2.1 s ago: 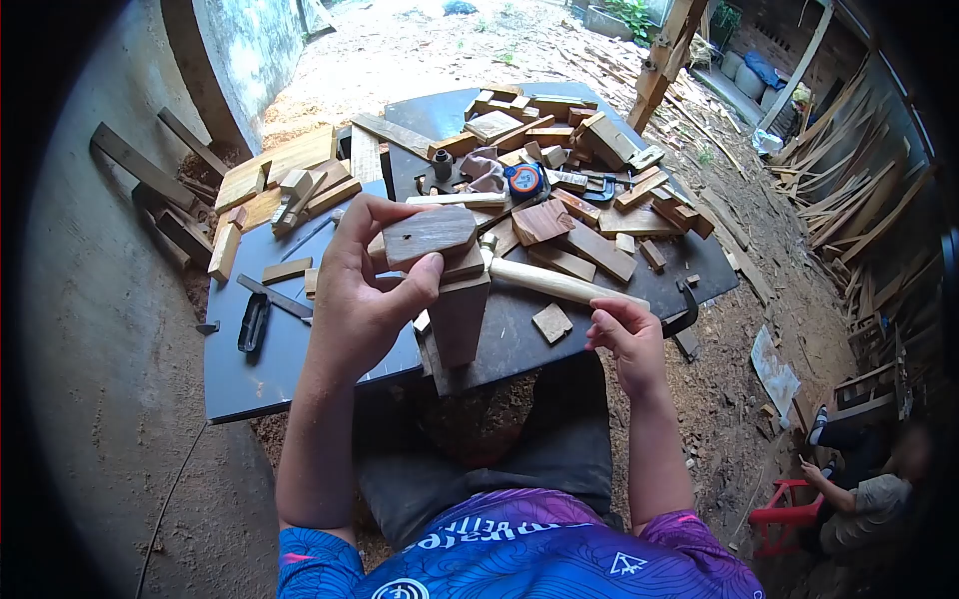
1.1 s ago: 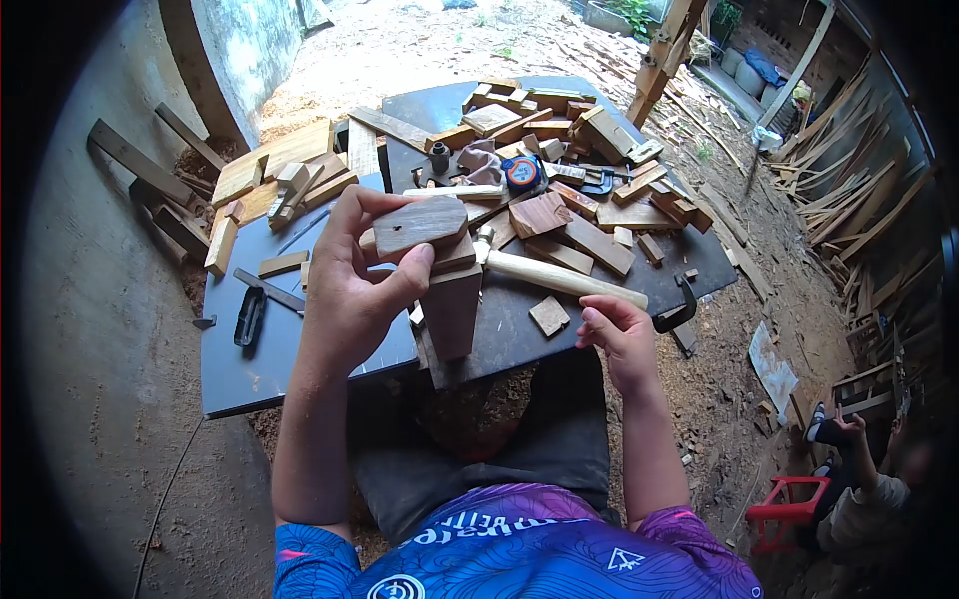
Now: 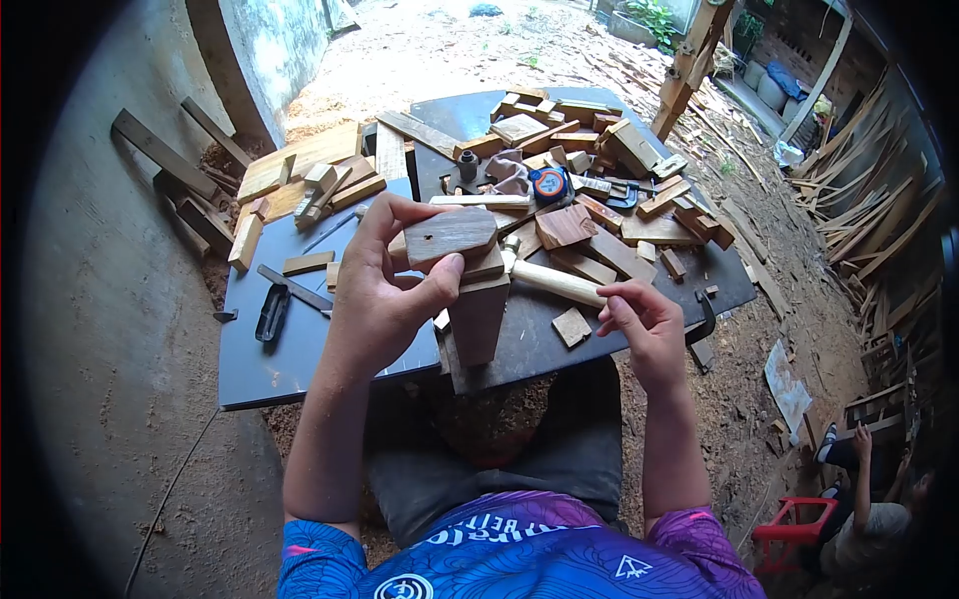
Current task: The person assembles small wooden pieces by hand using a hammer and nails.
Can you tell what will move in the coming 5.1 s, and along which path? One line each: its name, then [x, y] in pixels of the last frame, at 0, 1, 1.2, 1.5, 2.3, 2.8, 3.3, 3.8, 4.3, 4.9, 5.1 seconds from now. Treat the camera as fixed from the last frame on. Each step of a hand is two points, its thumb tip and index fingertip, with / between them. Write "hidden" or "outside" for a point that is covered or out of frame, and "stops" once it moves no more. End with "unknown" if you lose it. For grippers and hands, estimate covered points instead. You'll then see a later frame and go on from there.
small tapered wooden piece with a hole: [450, 235] [447, 234] [450, 232] [452, 233] [440, 231] [456, 226] [473, 234] [484, 249] [545, 295] [516, 346] [520, 341]
long open wooden box: [478, 307] [476, 308] [478, 309] [478, 310] [476, 306] [480, 301] [490, 307] [484, 318] [316, 267] [334, 347] [351, 346]
small steel nail: hidden hidden [463, 211] [467, 211] hidden hidden hidden hidden hidden hidden [526, 329]
left hand: [456, 258]/[437, 220] [458, 256]/[441, 218] [461, 257]/[443, 216] [465, 256]/[446, 216] [476, 233]/[431, 135] [482, 227]/[459, 146] [513, 300]/[479, 184] [506, 294]/[483, 210] [352, 297]/[307, 187] [424, 364]/[440, 317] [501, 369]/[506, 329]
right hand: [609, 300]/[599, 292] [474, 220]/[459, 194] [478, 209]/[470, 184] [481, 216]/[469, 192] [480, 214]/[464, 191] [494, 209]/[485, 189] [494, 213]/[486, 196] [507, 224]/[497, 205] [561, 277]/[559, 262] [528, 340]/[520, 331] [541, 336]/[540, 326]

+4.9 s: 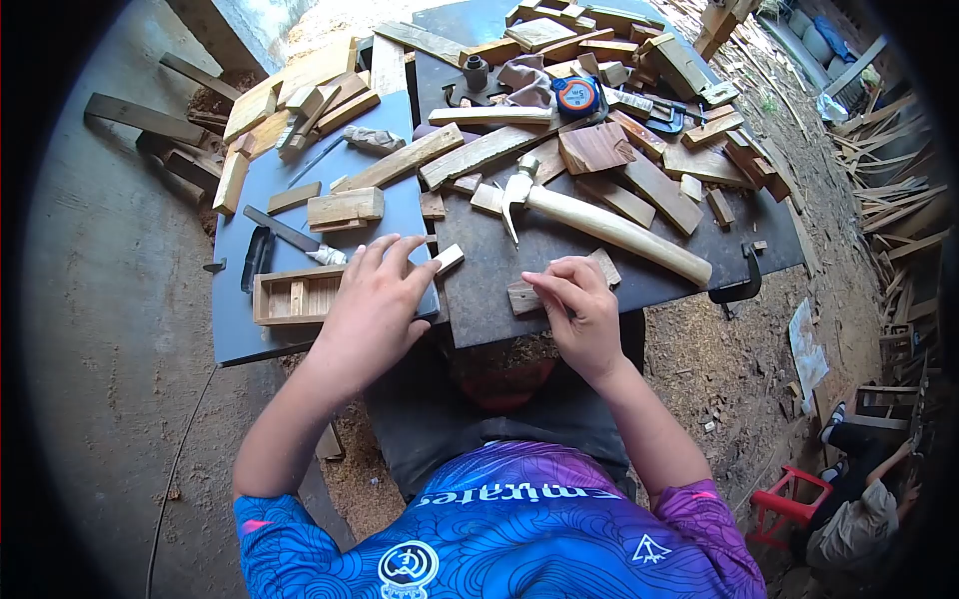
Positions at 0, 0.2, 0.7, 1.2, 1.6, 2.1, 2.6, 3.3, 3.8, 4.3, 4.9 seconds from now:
small tapered wooden piece with a hole: [529, 297] [533, 292] [541, 292] [529, 304] [531, 306] [524, 313] [529, 311] [519, 311] stops
long open wooden box: [318, 297] [338, 293] stops
claw hammer with wooden handle: [596, 222] [596, 222] [596, 222] [611, 226] [644, 253] [574, 328] [569, 334] [566, 336] [558, 344] [559, 347] [571, 351]
small steel nail: hidden [542, 277] [546, 285] hidden hidden hidden hidden hidden hidden hidden [530, 307]
left hand: [417, 316]/[434, 260] [508, 326]/[515, 278] [540, 298]/[538, 245] [527, 309]/[524, 274] [532, 310]/[520, 274] [530, 313]/[516, 282] [529, 318]/[519, 273] [534, 325]/[510, 251] [535, 328]/[511, 256] [536, 325]/[513, 258] [535, 330]/[514, 263]
right hand: [544, 289]/[534, 277] [559, 286]/[559, 274] [555, 293]/[555, 280] [562, 226]/[558, 190] [626, 274]/[619, 215] [580, 357]/[575, 301] [570, 362]/[564, 316] [583, 354]/[574, 303] [564, 353]/[566, 339] [563, 351]/[564, 323] [570, 366]/[579, 312]

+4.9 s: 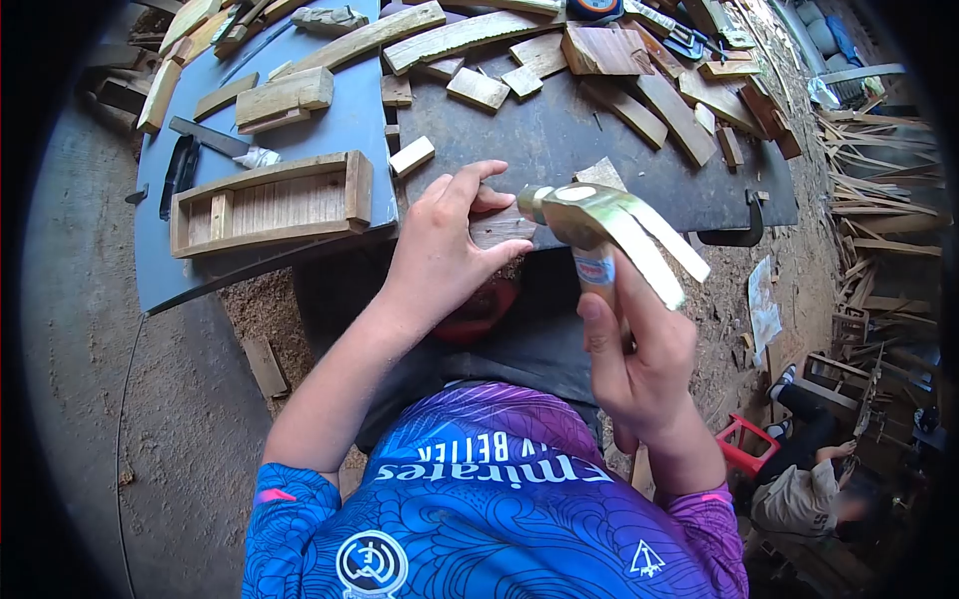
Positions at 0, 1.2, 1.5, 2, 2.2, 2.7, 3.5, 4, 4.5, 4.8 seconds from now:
small tapered wooden piece with a hole: [502, 228] [514, 223] [508, 224] [515, 220] [513, 218] [486, 242] [298, 245] [422, 299] [553, 219] [591, 223]
long open wooden box: [271, 204] [271, 204] [271, 204] [271, 204] [271, 204] [271, 204] [271, 204] [271, 204] [267, 199] [294, 221]
claw hammer with wooden handle: [602, 288] [602, 267] [584, 276] [624, 277] [627, 280] [625, 302] [579, 159] [650, 256] stops
left hand: [522, 250]/[502, 164] [518, 248]/[518, 157] [515, 249]/[517, 159] [518, 246]/[512, 158] [517, 242]/[508, 164] [437, 218]/[499, 211] [315, 276]/[260, 185] [432, 338]/[374, 188] [324, 241]/[326, 207] [321, 284]/[295, 245]
right hand: [582, 303]/[600, 233] [592, 270]/[600, 206] [575, 295]/[581, 237] [587, 293]/[600, 233] [609, 290]/[620, 232] [618, 284]/[612, 230] [572, 178]/[547, 130] [454, 341]/[454, 306] [577, 256]/[550, 215] [629, 256]/[580, 203]

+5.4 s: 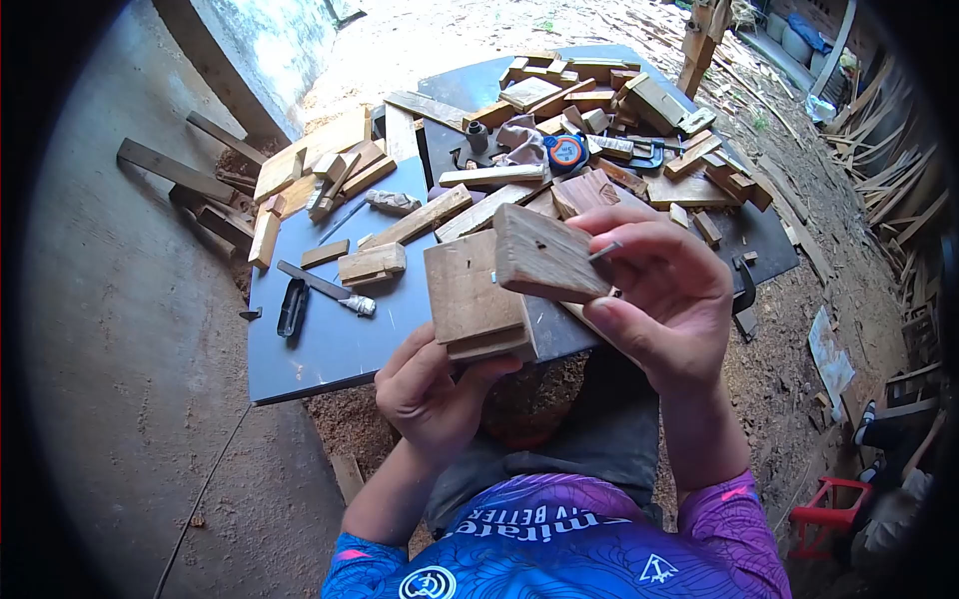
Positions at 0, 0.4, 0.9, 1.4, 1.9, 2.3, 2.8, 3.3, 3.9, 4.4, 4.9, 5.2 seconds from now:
small tapered wooden piece with a hole: [551, 256] [482, 221] [490, 213] [503, 224] [473, 242] [461, 258] [473, 253] [442, 251] [470, 249] [471, 245] [491, 235] [508, 238]
long open wooden box: [479, 299] [526, 281] [523, 274] [501, 287] [508, 317] [498, 323] [505, 319] [497, 312] [507, 318] [507, 323] [487, 277] [415, 348]
claw hammer with wooden handle: [587, 317] [587, 317] [587, 317] [587, 317] [587, 317] [587, 317] [587, 317] [570, 298] [626, 282] [707, 213] [741, 177] [761, 182]
small steel nail: [604, 252] [514, 192] [518, 179] [541, 202] [499, 219] [479, 227] [490, 226] [491, 227] [491, 229] [497, 222] [515, 219] [522, 217]
left hand: [506, 361]/[480, 329] [513, 339]/[498, 293] [512, 331]/[496, 292] [503, 325]/[397, 200] [503, 277]/[473, 184] [484, 283]/[465, 227] [489, 274]/[470, 231] [455, 277]/[426, 249] [497, 276]/[464, 246] [506, 269]/[461, 182] [524, 263]/[480, 188] [539, 256]/[480, 184]
right hand: [591, 314]/[600, 234] [531, 248]/[515, 202] [570, 224]/[545, 180] [552, 257]/[538, 212] [519, 271]/[514, 215] [509, 284]/[498, 226] [521, 283]/[512, 225] [568, 297]/[569, 272] [614, 283]/[609, 248] [661, 381]/[681, 149] [633, 308]/[668, 87] [625, 291]/[684, 90]

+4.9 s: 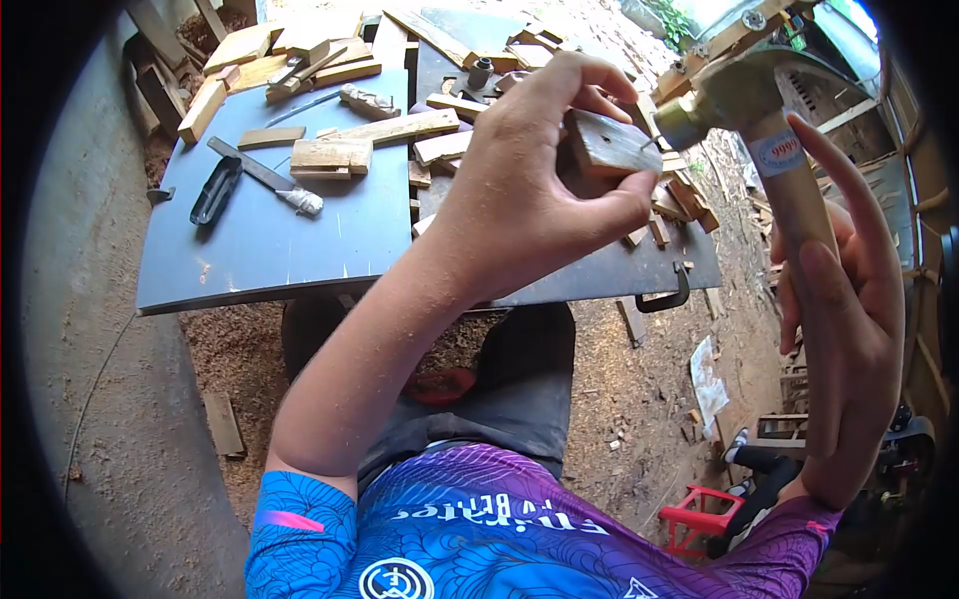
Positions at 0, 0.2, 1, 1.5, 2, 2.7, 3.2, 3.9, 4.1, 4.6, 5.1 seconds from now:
small tapered wooden piece with a hole: [613, 145] [627, 155] [631, 153] [608, 144] [583, 138] [581, 140] [584, 142] [594, 144] [592, 145] [600, 143] [602, 146]
long open wooden box: [581, 183] [448, 243] [604, 195] [597, 231] [593, 234] [591, 234] [593, 234] [587, 237] [574, 242] [578, 239] [583, 242]
claw hammer with wooden handle: [790, 195] [791, 194] [799, 204] [767, 209] [678, 223] [667, 224] [778, 192] [868, 178] [890, 173] [891, 183] [818, 190]
small steel nail: [650, 142] [660, 144] [661, 144] [641, 140] [603, 128] [596, 126] [606, 132] [623, 138] [623, 140] [634, 137] [634, 141]
left hand: [634, 183]/[628, 102] [649, 183]/[631, 99] [647, 183]/[640, 99] [627, 174]/[628, 87] [603, 171]/[586, 74] [597, 170]/[589, 79] [594, 175]/[603, 61] [618, 174]/[595, 69] [598, 178]/[603, 76] [626, 173]/[610, 77] [628, 178]/[606, 81]
right hand: [815, 231]/[806, 130] [803, 221]/[804, 134] [809, 218]/[810, 140] [763, 235]/[737, 166] [649, 188]/[613, 180] [634, 199]/[594, 155] [742, 198]/[747, 117] [850, 213]/[843, 102] [894, 192]/[868, 96] [905, 167]/[885, 100] [809, 208]/[788, 105]

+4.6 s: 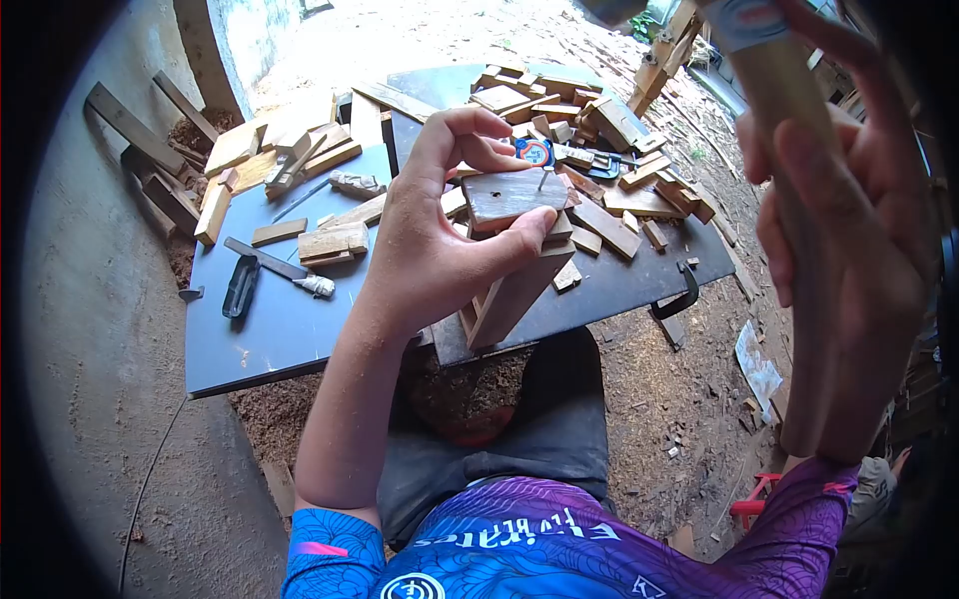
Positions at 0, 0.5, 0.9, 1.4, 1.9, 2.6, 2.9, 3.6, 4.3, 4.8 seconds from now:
claw hammer with wooden handle: [787, 120] [689, 175] [685, 173] [727, 146] [861, 136] [857, 123] [843, 124] [679, 191] [772, 149] [718, 191]
small steel nail: [542, 180] [545, 182] [544, 182] [549, 183] [536, 182] [542, 184] [544, 183] [547, 200] [534, 192] [531, 203]
left hand: [544, 216]/[506, 131] [547, 219]/[507, 135] [545, 223]/[507, 135] [535, 220]/[510, 125] [539, 224]/[496, 128] [538, 223]/[506, 133] [530, 222]/[510, 131] [546, 229]/[519, 135] [534, 227]/[499, 136] [524, 237]/[496, 135]
right hand: [794, 89]/[774, 15] [698, 196]/[669, 86] [684, 181]/[672, 93] [735, 148]/[712, 65] [845, 142]/[817, 70] [801, 232]/[719, 149] [801, 172]/[764, 84] [672, 229]/[650, 120] [797, 164]/[783, 87] [745, 204]/[750, 90]

